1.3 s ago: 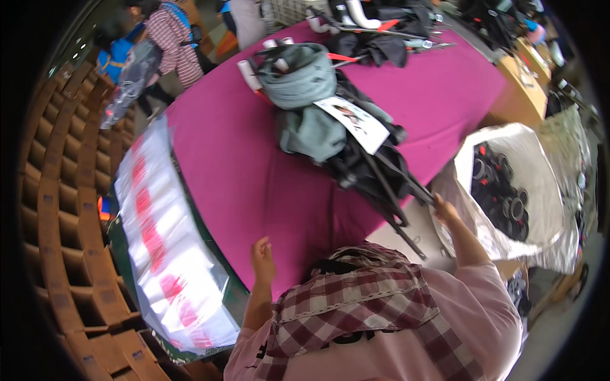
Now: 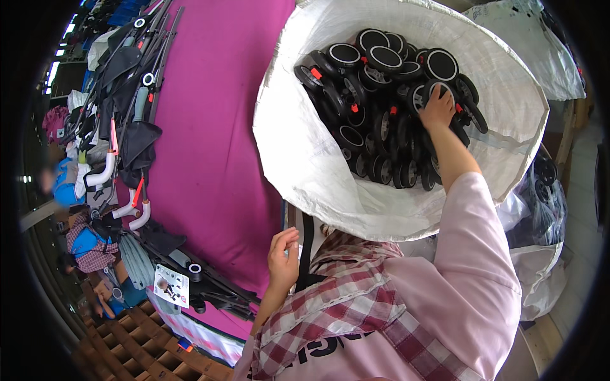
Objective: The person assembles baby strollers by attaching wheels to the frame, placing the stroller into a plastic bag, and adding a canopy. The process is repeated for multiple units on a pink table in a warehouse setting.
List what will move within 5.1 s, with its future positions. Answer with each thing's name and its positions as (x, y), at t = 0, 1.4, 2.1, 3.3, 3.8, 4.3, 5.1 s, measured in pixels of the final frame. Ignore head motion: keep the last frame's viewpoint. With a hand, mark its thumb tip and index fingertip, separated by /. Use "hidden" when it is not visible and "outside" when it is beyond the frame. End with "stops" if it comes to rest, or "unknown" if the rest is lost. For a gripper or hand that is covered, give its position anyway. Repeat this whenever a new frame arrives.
black wheel set with red brakes: (437, 103) (219, 320) (235, 304) (220, 295) stops
clear plastic bag with red print: hidden hidden hidden (233, 343) (222, 323) (259, 344) (251, 347)
left hand: (294, 243)/(295, 233) (250, 340)/(236, 328) (248, 316)/(238, 316) (246, 341)/(244, 346) (242, 323)/(245, 320) (273, 356)/(268, 360) (247, 338)/(250, 339)
right hand: (424, 108)/(439, 86) (246, 319)/(223, 311) (255, 292)/(242, 274) (235, 331)/(234, 330) (246, 335)/(245, 332) (242, 309)/(246, 306) (263, 330)/(260, 330)

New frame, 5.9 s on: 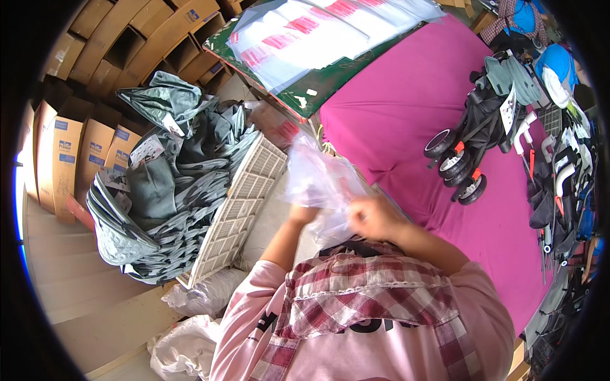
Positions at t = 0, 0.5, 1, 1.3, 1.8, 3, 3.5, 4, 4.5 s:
clear plastic bag with red print: (324, 186) (382, 168) (311, 150) (278, 135) (465, 115) (422, 82) (388, 78) (501, 136) (509, 148)
left hand: (317, 200)/(317, 194) (356, 192)/(363, 183) (239, 207)/(231, 191) (278, 233)/(280, 228) (355, 137)/(364, 102) (298, 123)/(304, 91) (284, 112)/(290, 80) (438, 112)/(442, 98) (454, 118)/(453, 101)
right hand: (360, 212)/(367, 212) (365, 158)/(361, 141) (336, 81)/(331, 98) (359, 201)/(348, 196) (370, 174)/(377, 179) (359, 165)/(361, 150) (362, 152)/(364, 146) (434, 214)/(436, 193) (456, 221)/(453, 215)

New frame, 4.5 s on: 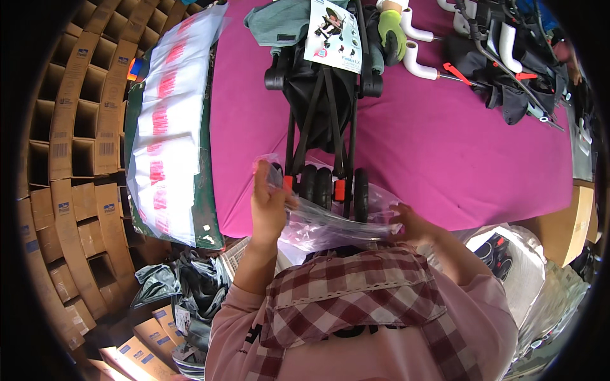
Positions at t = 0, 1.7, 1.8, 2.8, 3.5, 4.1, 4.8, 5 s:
folded stroller with grey-green canopy: (322, 86) (322, 86) (322, 86) (322, 86) (322, 86) (322, 86) (322, 86) (248, 99)
black wheel set with red brakes: (319, 189) (319, 189) (319, 189) (319, 189) (319, 189) (319, 189) (319, 189) (227, 177)
clear plastic bag with red print: (329, 214) (252, 226) (252, 226) (252, 226) (252, 226) (252, 226) (252, 226) (219, 153)
black stroller frame with white handles: hidden (522, 241) (522, 241) (470, 267) (463, 226) (469, 205) (446, 160) (433, 161)
left hand: (273, 191)/(263, 161) (221, 218)/(222, 204) (227, 208)/(229, 194) (338, 226)/(352, 212) (392, 211)/(400, 211) (314, 211)/(315, 200) (323, 190)/(308, 163) (293, 180)/(276, 162)
right hand: (383, 240)/(380, 227) (398, 173)/(403, 169) (414, 188)/(421, 180) (350, 261)/(359, 261) (349, 251)/(350, 247) (517, 215)/(523, 213) (507, 229)/(506, 233) (477, 247)/(474, 249)

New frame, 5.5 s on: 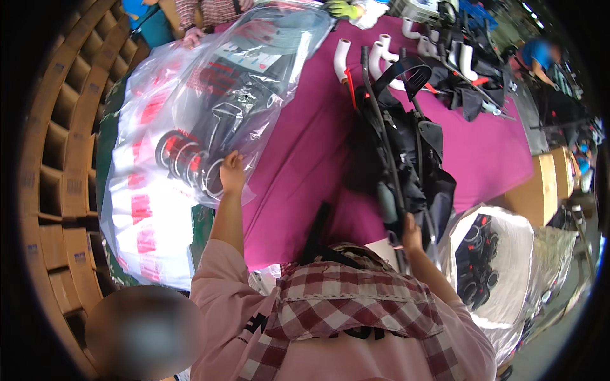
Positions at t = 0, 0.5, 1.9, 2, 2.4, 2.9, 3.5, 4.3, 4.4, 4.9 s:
folded stroller with grey-green canopy: (238, 95) (283, 124) stops
black wheel set with red brakes: (193, 164) (278, 207) stops
clear plastic bag with red print: (238, 105) (275, 120) stops
black stroller frame with white handles: (405, 157) (372, 149) (398, 130) stops
grey-green fabric canopy with tag: hidden hidden outside outside outside (337, 182) (299, 253) (407, 269) (408, 256) (398, 144)
left hand: (241, 158)/(238, 153) (224, 291)/(219, 287) outside outside unknown
right hand: (405, 219)/(406, 221) (356, 182)/(370, 180) (201, 356)/(170, 340) (195, 356)/(160, 347) (221, 320)/(203, 327) (329, 256)/(319, 248) (417, 190)/(389, 176) (482, 291)/(492, 270) (470, 294)/(489, 266) (425, 149)/(420, 130)

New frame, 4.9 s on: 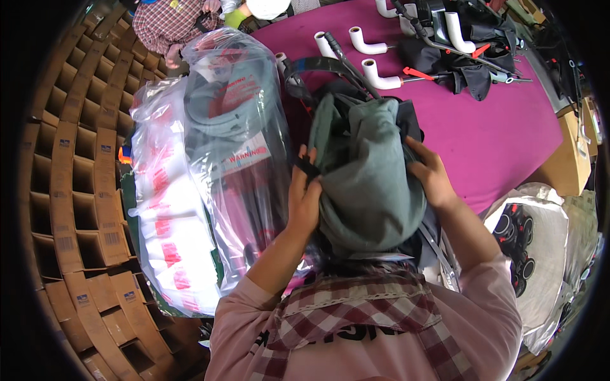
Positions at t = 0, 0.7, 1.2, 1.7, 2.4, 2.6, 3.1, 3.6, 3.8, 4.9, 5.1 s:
black stroller frame with white handles: (396, 129) (396, 129) (402, 174) (386, 166) stops
grey-green fabric canopy with tag: (367, 181) (350, 90) stops
black wheel set with red brakes: hidden hidden hidden hidden (505, 288) (499, 291) (476, 276) (483, 265) (488, 239) (413, 256) (402, 254)
left hand: (315, 178)/(304, 148) (308, 185)/(302, 163) (343, 234)/(345, 220) (428, 272)/(436, 267) (487, 252)/(489, 248) (496, 252)/(497, 250) (482, 257)/(483, 252) (454, 264)/(458, 257) (435, 272)/(438, 265) (376, 288)/(372, 265) (376, 275)/(367, 262)
right hand: (410, 168)/(405, 141) (469, 168)/(472, 164) (469, 257)/(459, 268) (447, 274)/(453, 264) (504, 293)/(510, 296) (511, 294)/(512, 295) (482, 267)/(484, 256) (495, 262)/(496, 262) (493, 247)/(491, 249) (418, 286)/(431, 265) (420, 280)/(421, 268)

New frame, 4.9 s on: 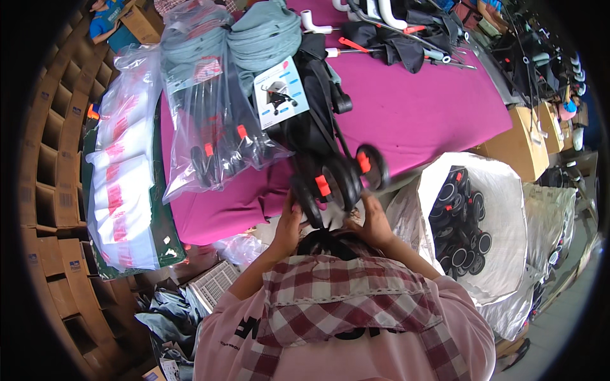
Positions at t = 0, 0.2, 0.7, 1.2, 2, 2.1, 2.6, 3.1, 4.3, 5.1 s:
folded stroller with grey-green canopy: (208, 100) (208, 100) (208, 100) (208, 100) (190, 110) (177, 111) (178, 120) (194, 110) stops
black wheel set with red brakes: (229, 152) (229, 152) (229, 152) (229, 152) (195, 171) (175, 173) (181, 173) (194, 161) stops
clear plastic bag with red print: (208, 105) (208, 105) (208, 105) (208, 105) (191, 115) (177, 116) (181, 124) (197, 111) stops
black wheel set with red brakes: (339, 183) (331, 191) (320, 169) (315, 183) (302, 173) (303, 172) (295, 156) stops
clear plastic bag with red print: hidden hidden hidden hidden hidden hidden hidden (130, 204) (120, 209) (157, 225)
left hand: (298, 203)/(297, 190) (302, 206)/(295, 200) (292, 186)/(268, 172) (288, 182)/(271, 180) (215, 185)/(214, 193) (192, 199)/(186, 202) (176, 191)/(174, 188) (161, 195)/(146, 194) (121, 207)/(125, 207) (154, 175)/(130, 170)
right hand: (349, 219)/(360, 191) (351, 213)/(351, 202) (353, 182)/(353, 168) (352, 195)/(351, 162) (328, 153)/(325, 133) (334, 152)/(331, 131) (259, 149)/(247, 136) (73, 150)/(61, 138) unknown

